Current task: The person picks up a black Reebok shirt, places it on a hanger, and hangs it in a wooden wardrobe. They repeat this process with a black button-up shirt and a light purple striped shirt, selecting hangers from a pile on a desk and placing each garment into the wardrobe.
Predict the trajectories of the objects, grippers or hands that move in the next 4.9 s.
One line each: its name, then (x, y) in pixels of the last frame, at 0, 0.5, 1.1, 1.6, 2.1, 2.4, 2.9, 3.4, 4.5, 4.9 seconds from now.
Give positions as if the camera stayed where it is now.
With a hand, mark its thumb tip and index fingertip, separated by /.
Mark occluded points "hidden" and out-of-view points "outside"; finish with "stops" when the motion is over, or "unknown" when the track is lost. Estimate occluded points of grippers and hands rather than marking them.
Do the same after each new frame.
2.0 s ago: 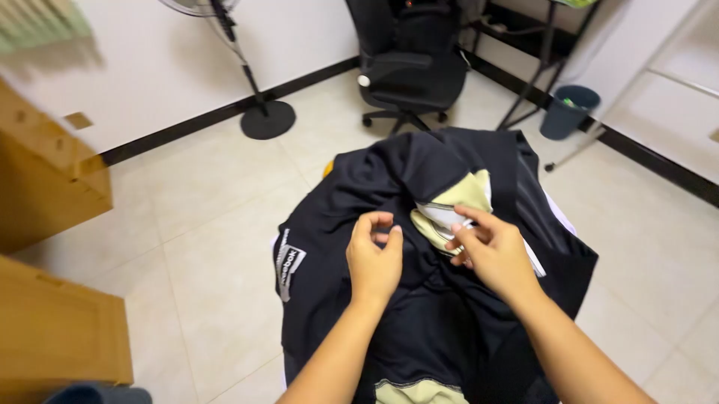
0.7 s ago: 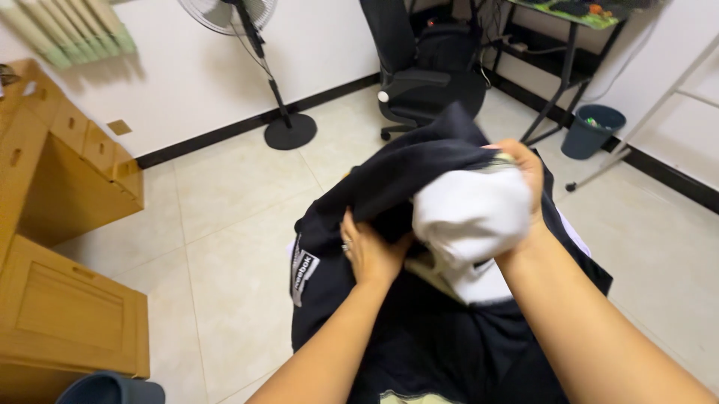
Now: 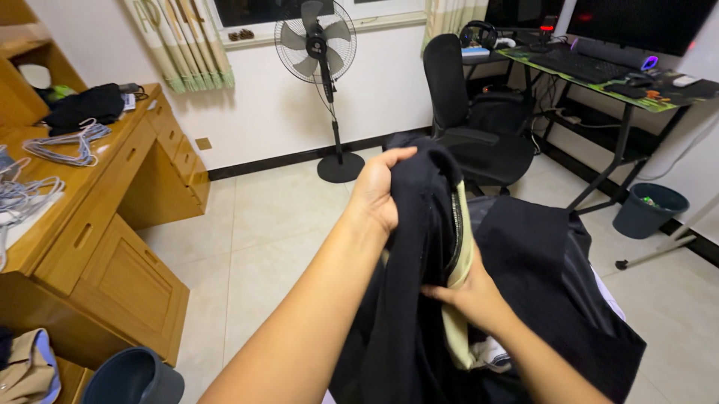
black Reebok shirt with yellow and white panels: (421, 281) (377, 282) (242, 318) (119, 361) outside outside outside outside outside outside
left hand: (411, 149)/(428, 150) (190, 90)/(252, 97) outside outside (18, 330)/outside outside unknown
right hand: (429, 290)/(459, 230) (476, 222)/(454, 218) (371, 142)/(343, 140) (232, 130)/(208, 134) (22, 166)/outside (17, 208)/(27, 220) outside/(16, 375) outside outside outside

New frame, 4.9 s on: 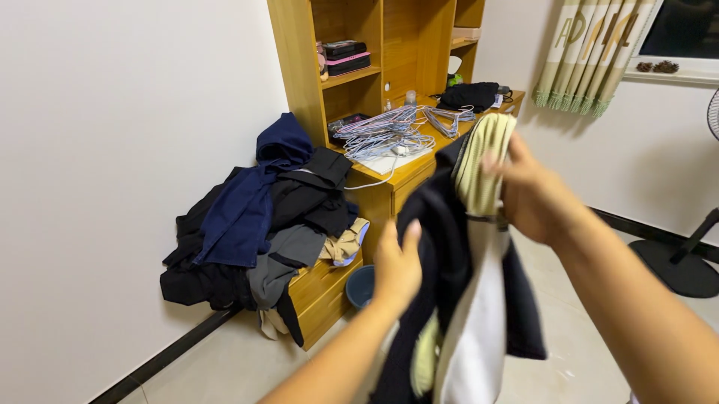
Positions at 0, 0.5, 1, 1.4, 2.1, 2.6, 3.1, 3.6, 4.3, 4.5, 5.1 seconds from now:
black Reebok shirt with yellow and white panels: (455, 281) (406, 275) (461, 306) (466, 281) (436, 310) (482, 271) (469, 236) (486, 213) (531, 148) (534, 139) (537, 125)
left hand: (416, 226)/(407, 222) (380, 151)/(387, 157) (435, 258)/(414, 235) (405, 199)/(414, 202) (448, 189)/(450, 194) (432, 232)/(428, 206) (400, 211)/(393, 212) (513, 102)/(520, 103) (511, 114)/(519, 101) (527, 99)/(524, 96) (490, 117)/(490, 116)
right hand: (481, 164)/(485, 135) (428, 299)/(434, 282) (496, 249)/(480, 237) (542, 220)/(555, 216) (516, 250)/(509, 251) (519, 150)/(511, 153) (624, 128)/(617, 129) (556, 158)/(558, 163) (577, 89)/(569, 81) (564, 82)/(558, 79) (594, 58)/(584, 53)

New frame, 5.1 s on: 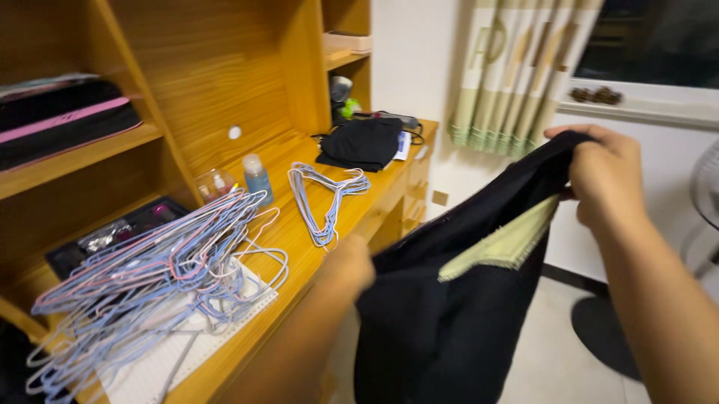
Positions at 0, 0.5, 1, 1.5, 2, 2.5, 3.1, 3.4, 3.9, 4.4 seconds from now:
black Reebok shirt with yellow and white panels: (455, 314) (446, 259) (411, 234) (359, 221) (363, 200) (366, 195) (364, 200) stops
pale pink wire hanger: hidden hidden hidden hidden (323, 185) (326, 183) (327, 185) (323, 190) (319, 191) (318, 161)
left hand: (359, 263)/(360, 253) (317, 173)/(325, 180) (306, 200)/(304, 204) (304, 152)/(312, 155) (310, 148)/(322, 158) (306, 150)/(318, 158) (306, 152)/(318, 160) (306, 154)/(319, 162) (309, 156)/(321, 164) (296, 153)/(305, 159)
right hand: (578, 155)/(549, 135) (481, 131)/(480, 139) (435, 141)/(432, 143) (369, 159)/(362, 167) (333, 199)/(345, 208) (334, 199)/(342, 205) (336, 191)/(339, 195) (326, 185)/(328, 186) (321, 179)/(321, 186) (334, 152)/(329, 157)

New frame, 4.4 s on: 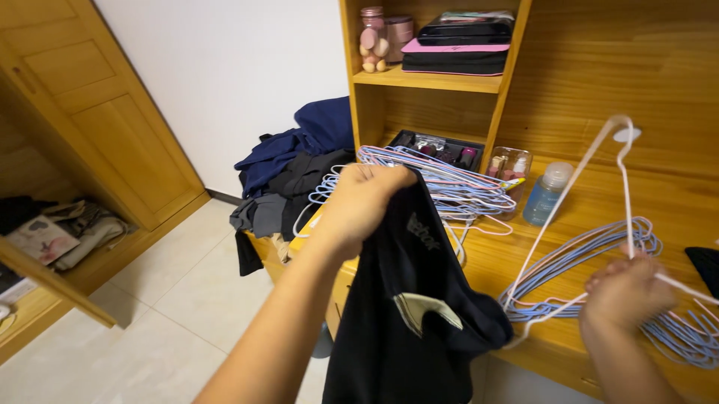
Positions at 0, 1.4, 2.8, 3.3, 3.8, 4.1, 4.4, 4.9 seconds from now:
black Reebok shirt with yellow and white panels: (410, 320) (61, 384) outside outside outside outside outside outside
pale pink wire hanger: (601, 241) (124, 198) outside outside outside outside outside outside
left hand: (408, 177)/(417, 193) outside outside outside outside outside outside outside
right hand: (642, 256)/(622, 252) (96, 175)/(66, 168) outside outside outside outside outside outside

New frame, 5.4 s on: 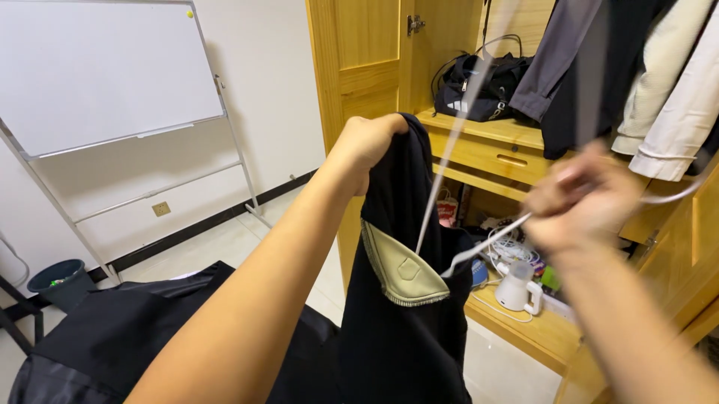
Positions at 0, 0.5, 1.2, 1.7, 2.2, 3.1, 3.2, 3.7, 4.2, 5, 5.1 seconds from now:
black Reebok shirt with yellow and white panels: (404, 314) (394, 316) (427, 333) (446, 334) (466, 319) (416, 298) (420, 298) (415, 292) (443, 271) (417, 292) (414, 293)
pale pink wire hanger: (528, 168) (451, 232) (470, 237) (495, 222) (522, 197) (412, 134) (415, 130) (432, 130) (480, 64) (437, 142) (423, 158)
left hand: (404, 123)/(405, 142) (404, 116)/(411, 130) (370, 180)/(361, 176) (399, 229)/(388, 209) (333, 221)/(326, 204) (346, 139)/(345, 143) (348, 139)/(345, 143) (356, 148)/(317, 130) (281, 305)/(268, 308) (343, 191)/(282, 146) (375, 170)/(340, 127)
right hand: (587, 157)/(587, 183) (468, 221)/(471, 235) (457, 227)/(470, 246) (476, 197)/(489, 219) (515, 164)/(525, 188) (554, 174)/(546, 166) (557, 169)/(553, 163) (528, 163)/(543, 173) (576, 103)/(591, 110) (526, 180)/(551, 198) (525, 182)/(553, 202)

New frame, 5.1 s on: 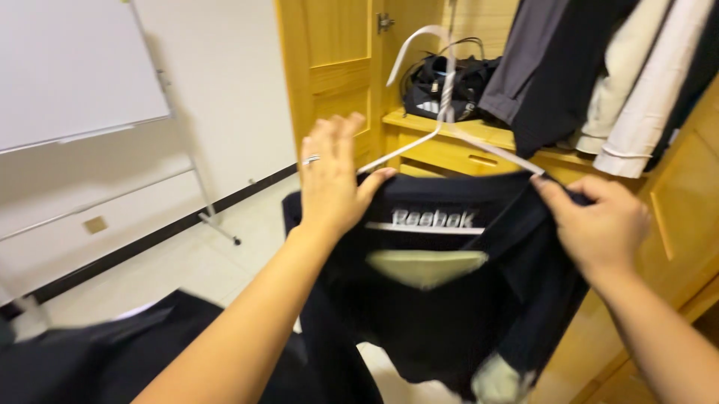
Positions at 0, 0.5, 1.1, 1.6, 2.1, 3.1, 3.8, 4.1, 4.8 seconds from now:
black Reebok shirt with yellow and white panels: (433, 303) (488, 204) (500, 120) (508, 84) (526, 44) outside outside outside outside
pale pink wire hanger: (440, 157) (505, 103) (533, 39) (544, 10) outside outside outside outside outside
left hand: (390, 170)/(354, 121) (467, 101)/(459, 105) (500, 41)/(496, 45) (510, 4)/(506, 7) outside (534, 37)/(496, 16) outside (552, 3)/outside (585, 13)/(576, 4)
right hand: (543, 184)/(569, 204) (588, 138)/(601, 149) (614, 84)/(629, 91) (628, 70)/(637, 75) (654, 37)/(659, 37) outside outside outside outside

